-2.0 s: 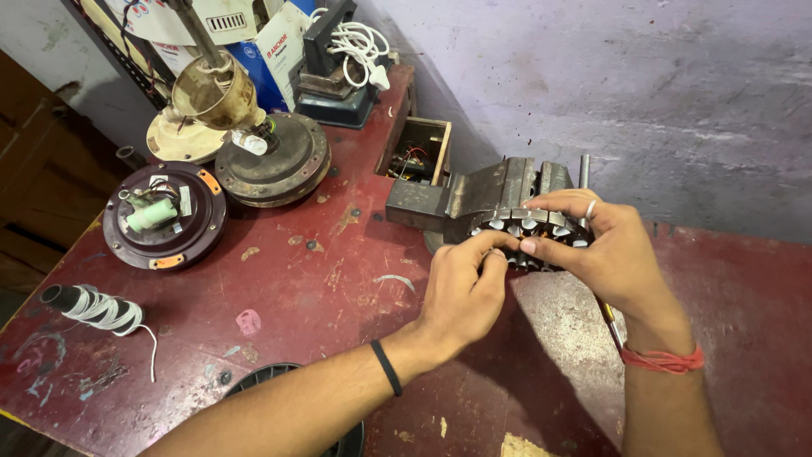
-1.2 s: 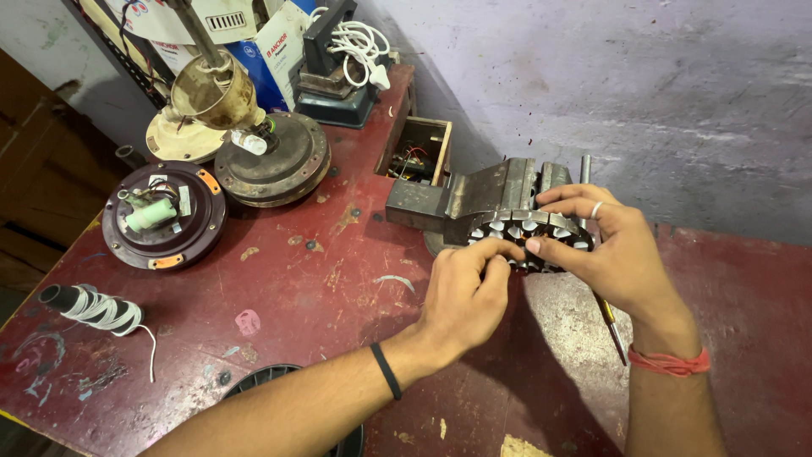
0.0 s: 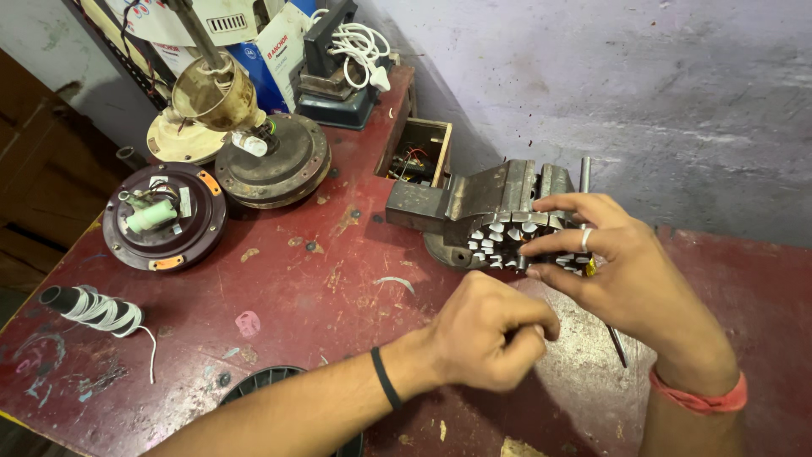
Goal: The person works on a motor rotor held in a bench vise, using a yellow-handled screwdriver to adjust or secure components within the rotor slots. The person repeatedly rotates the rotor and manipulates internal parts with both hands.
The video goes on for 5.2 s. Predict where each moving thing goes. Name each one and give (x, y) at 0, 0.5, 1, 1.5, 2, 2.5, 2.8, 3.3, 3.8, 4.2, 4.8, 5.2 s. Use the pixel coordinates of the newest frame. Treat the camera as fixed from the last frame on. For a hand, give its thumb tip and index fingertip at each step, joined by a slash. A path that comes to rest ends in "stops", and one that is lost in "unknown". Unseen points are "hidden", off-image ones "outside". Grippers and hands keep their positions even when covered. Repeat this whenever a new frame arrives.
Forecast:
left hand: (534, 327)/(547, 337) (526, 250)/(537, 233) (522, 252)/(531, 238) (518, 249)/(531, 240) (506, 238)/(514, 245) (505, 262)/(520, 274) (507, 268)/(521, 287) (514, 283)/(515, 306) (532, 315)/(541, 332) (524, 260)/(542, 245) (518, 252)/(529, 240) (518, 251)/(529, 241)
right hand: (537, 276)/(528, 252) (552, 259)/(546, 243) (559, 222)/(553, 210) (557, 210)/(558, 199) (526, 242)/(529, 206) (526, 251)/(533, 213) (526, 254)/(533, 217) (529, 256)/(533, 216) (544, 266)/(538, 227) (551, 250)/(543, 237) (556, 212)/(558, 200) (551, 245)/(550, 214)

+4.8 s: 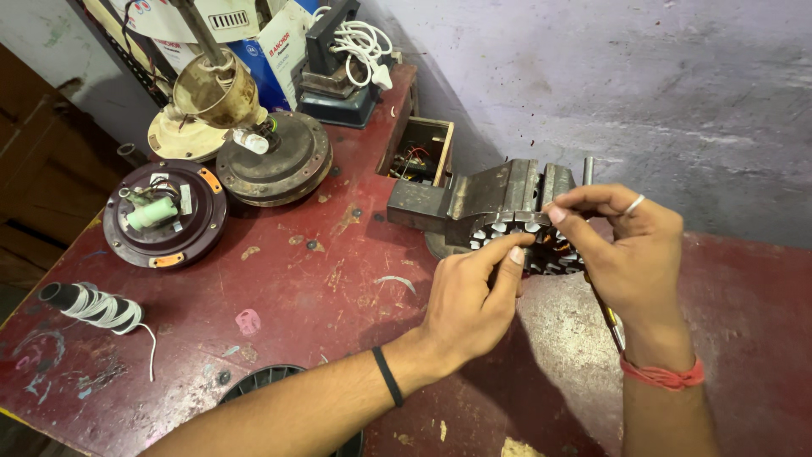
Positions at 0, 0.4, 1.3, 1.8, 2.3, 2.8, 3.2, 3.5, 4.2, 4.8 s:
left hand: (519, 251)/(530, 239) (519, 250)/(530, 240) (520, 251)/(526, 235) (520, 252)/(529, 236) (509, 236)/(495, 224) (513, 243)/(501, 239) (520, 258)/(518, 259) (519, 256)/(517, 258) (509, 265)/(522, 264) (523, 277)/(532, 282)
right hand: (558, 212)/(559, 199) (552, 245)/(552, 214) (548, 239)/(551, 209) (541, 244)/(544, 206) (534, 249)/(536, 207) (535, 246)/(536, 215) (539, 251)/(539, 213) (541, 238)/(541, 214) stops

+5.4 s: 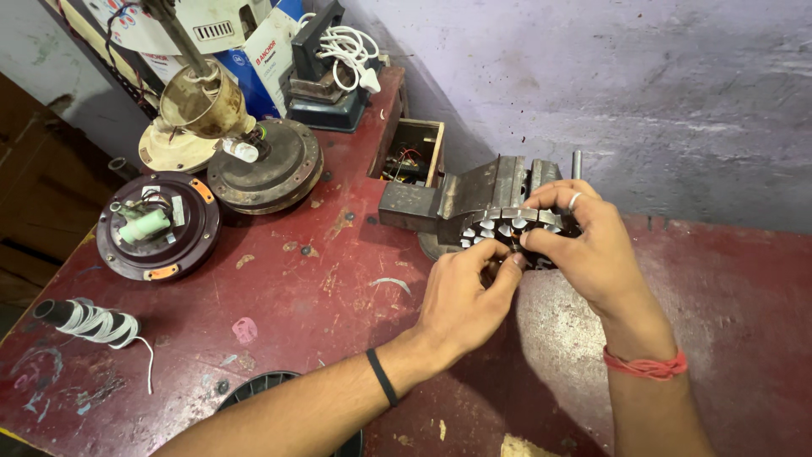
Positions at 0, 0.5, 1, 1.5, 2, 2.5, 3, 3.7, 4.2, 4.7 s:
left hand: (520, 257)/(512, 265) (519, 256)/(507, 244) (507, 251)/(503, 233) (506, 247)/(507, 231) (502, 252)/(511, 240) (504, 257)/(497, 241) (504, 250)/(503, 245) (500, 262)/(511, 250) (535, 318)/(554, 315) (529, 354)/(540, 358)
right hand: (532, 239)/(528, 213) (527, 238)/(529, 203) (533, 245)/(527, 208) (539, 243)/(532, 209) (534, 244)/(528, 213) (529, 243)/(533, 215) (526, 239)/(530, 208) (527, 248)/(530, 216) (526, 248)/(530, 210) (542, 255)/(537, 247)

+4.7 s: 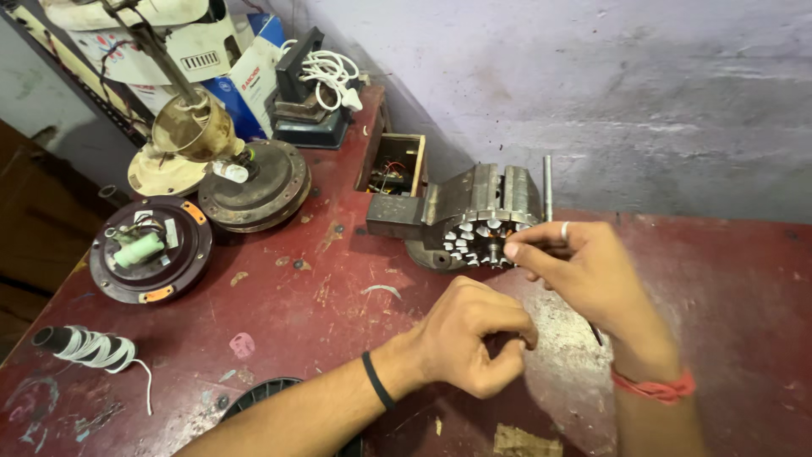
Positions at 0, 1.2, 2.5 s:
left hand: (509, 344)/(520, 346) (483, 274)/(500, 277) (484, 266)/(494, 269)
right hand: (518, 252)/(513, 245) (530, 327)/(516, 316) (488, 423)/(481, 421)

